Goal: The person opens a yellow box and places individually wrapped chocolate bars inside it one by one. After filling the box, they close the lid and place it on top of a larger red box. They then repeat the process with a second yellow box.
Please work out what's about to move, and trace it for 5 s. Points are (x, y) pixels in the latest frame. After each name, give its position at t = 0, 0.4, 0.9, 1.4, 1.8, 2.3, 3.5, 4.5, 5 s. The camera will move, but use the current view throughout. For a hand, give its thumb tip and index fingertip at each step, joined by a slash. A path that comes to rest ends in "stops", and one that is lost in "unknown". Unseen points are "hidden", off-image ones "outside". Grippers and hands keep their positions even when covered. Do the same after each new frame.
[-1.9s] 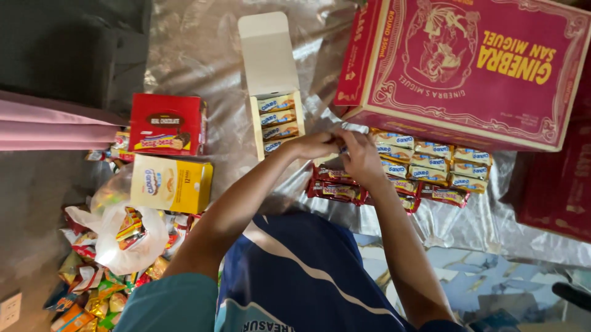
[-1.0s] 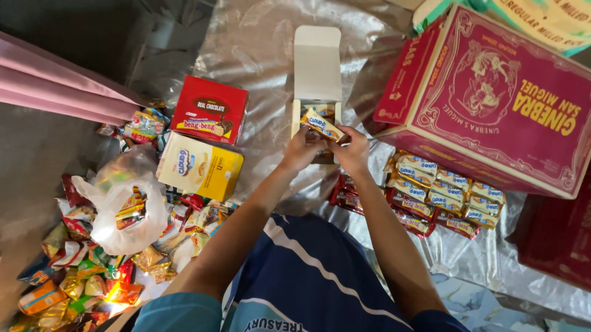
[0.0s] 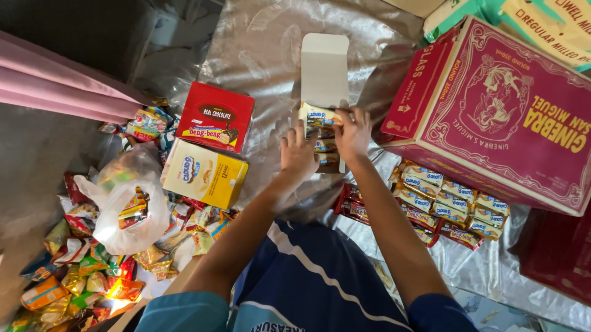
left hand: (315, 157)/(317, 131) (311, 149)/(309, 141) (308, 152)/(313, 144) (308, 160)/(312, 140) (313, 163)/(315, 139) (315, 162)/(318, 132) (316, 143)/(315, 140) (409, 201)/(395, 195) (412, 200)/(402, 194)
right hand: (335, 127)/(336, 111) (333, 146)/(332, 131) (330, 152)/(327, 139) (330, 158)/(328, 137) (323, 165)/(336, 139) (318, 166)/(330, 131) (320, 166)/(328, 139) (418, 201)/(434, 201) (416, 205)/(426, 205)

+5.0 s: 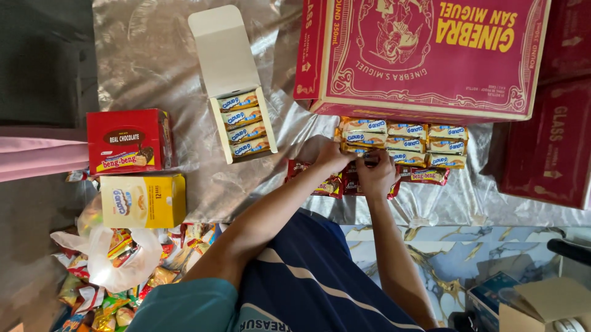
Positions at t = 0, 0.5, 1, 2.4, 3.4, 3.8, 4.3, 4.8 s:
pair of Cloud 9 bars: (360, 151) (335, 139) (260, 132) (251, 142) stops
left hand: (358, 154)/(351, 151) (326, 142)/(323, 136) (272, 167)/(265, 153) (248, 160)/(241, 143) (256, 176)/(254, 157) (253, 169)/(252, 159) (257, 176)/(246, 150) (258, 182)/(246, 158)
right hand: (360, 159)/(371, 154) (345, 154)/(353, 148) (268, 152)/(269, 139) (252, 156)/(262, 144) (257, 172)/(260, 156) (267, 177)/(260, 148) (264, 186)/(259, 161) (267, 169)/(254, 141)

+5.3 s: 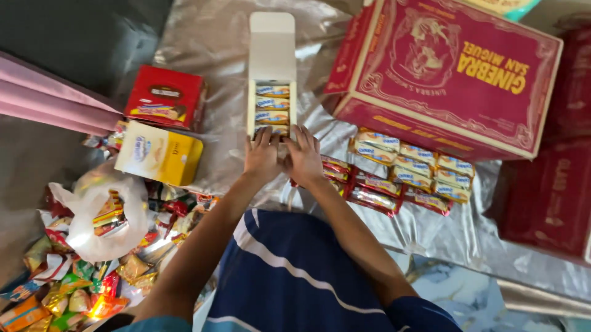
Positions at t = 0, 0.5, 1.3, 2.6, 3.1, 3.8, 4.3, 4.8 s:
pair of Cloud 9 bars: (374, 153) (382, 151) (376, 156) (278, 94) (279, 85) (272, 85) (279, 91) (275, 90)
left hand: (286, 162)/(276, 132) (359, 154)/(360, 134) (367, 159)/(361, 155) (282, 110)/(267, 98) (268, 95)/(265, 68) (259, 95)/(256, 74) (263, 107)/(270, 86) (256, 102)/(254, 73)
right hand: (286, 162)/(286, 136) (382, 158)/(397, 149) (377, 158)/(393, 157) (289, 91)/(294, 88) (286, 89)/(290, 60) (290, 88)/(287, 80) (301, 92)/(303, 79) (286, 104)/(289, 89)

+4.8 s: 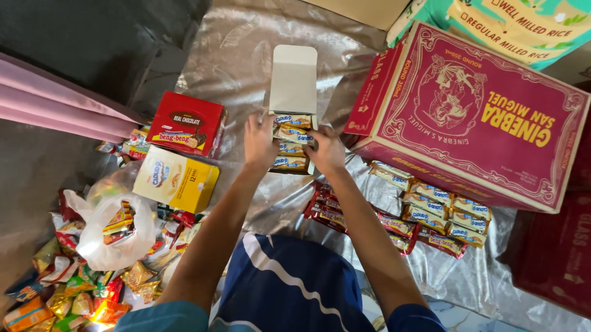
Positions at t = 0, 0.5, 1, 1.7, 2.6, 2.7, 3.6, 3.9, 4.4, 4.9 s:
pair of Cloud 9 bars: (391, 175) (391, 175) (391, 175) (391, 175) (391, 175) (391, 175) (397, 175) (395, 179) (389, 182) (375, 183)
left hand: (274, 143)/(274, 116) (271, 135)/(278, 125) (293, 156)/(282, 138) (266, 157)/(274, 139) (289, 157)/(287, 126) (291, 157)/(288, 126) (395, 180)/(385, 160) (386, 175)/(384, 176) (376, 178)/(370, 165) (373, 185)/(370, 175)
right hand: (304, 146)/(308, 132) (305, 145)/(299, 133) (302, 145)/(309, 140) (295, 151)/(292, 133) (308, 144)/(306, 123) (306, 148)/(307, 125) (408, 185)/(432, 180) (418, 183)/(418, 182) (396, 192)/(424, 179) (379, 188)/(392, 180)

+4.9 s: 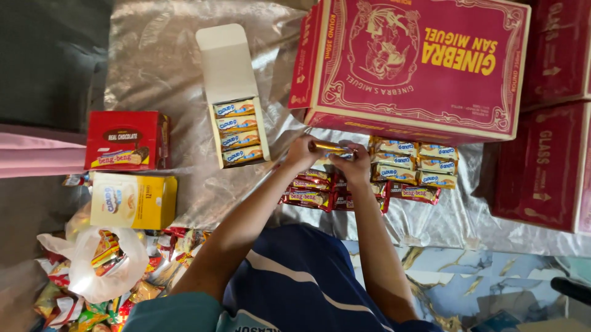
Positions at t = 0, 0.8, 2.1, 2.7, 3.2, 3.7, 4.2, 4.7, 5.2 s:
pair of Cloud 9 bars: (331, 150) (243, 136) (227, 144) (233, 142) (235, 147) stops
left hand: (325, 154)/(320, 144) (256, 159)/(251, 151) (215, 160)/(208, 147) (218, 157)/(212, 152) (224, 144)/(197, 115) (202, 98)/(191, 84) (237, 122)/(180, 82) (241, 140)/(180, 90) (236, 130)/(175, 89)
right hand: (331, 154)/(343, 143) (236, 139)/(238, 129) (233, 148)/(226, 143) (252, 153)/(248, 151) (241, 118)/(243, 99) (235, 101)/(239, 75) (241, 137)/(248, 90) (238, 152)/(244, 110) (235, 161)/(241, 125)

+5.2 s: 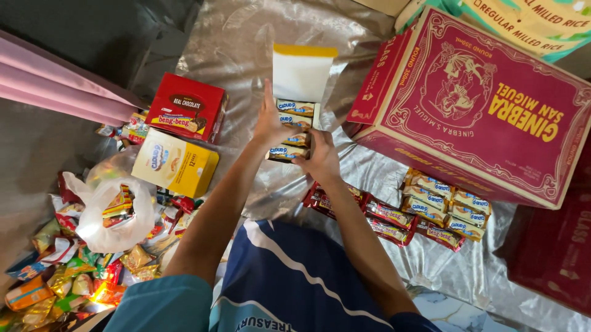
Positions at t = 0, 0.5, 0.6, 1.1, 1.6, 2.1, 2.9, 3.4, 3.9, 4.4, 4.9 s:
left hand: (300, 132)/(262, 79) (266, 123)/(272, 105) (261, 127)/(269, 114) (269, 152)/(269, 141) (267, 159)/(266, 152) (267, 166)/(268, 158) (262, 140)/(266, 141) (280, 155)/(273, 136) (280, 155)/(270, 134) (279, 157)/(271, 132) (277, 156)/(268, 128)
right hand: (293, 161)/(310, 130) (319, 145)/(327, 130) (329, 148)/(326, 132) (309, 158)/(311, 142) (309, 165)/(308, 151) (308, 171)/(307, 163) (311, 149)/(323, 139) (299, 159)/(313, 137) (298, 160)/(313, 138) (297, 161)/(311, 135) (309, 164)/(324, 133)

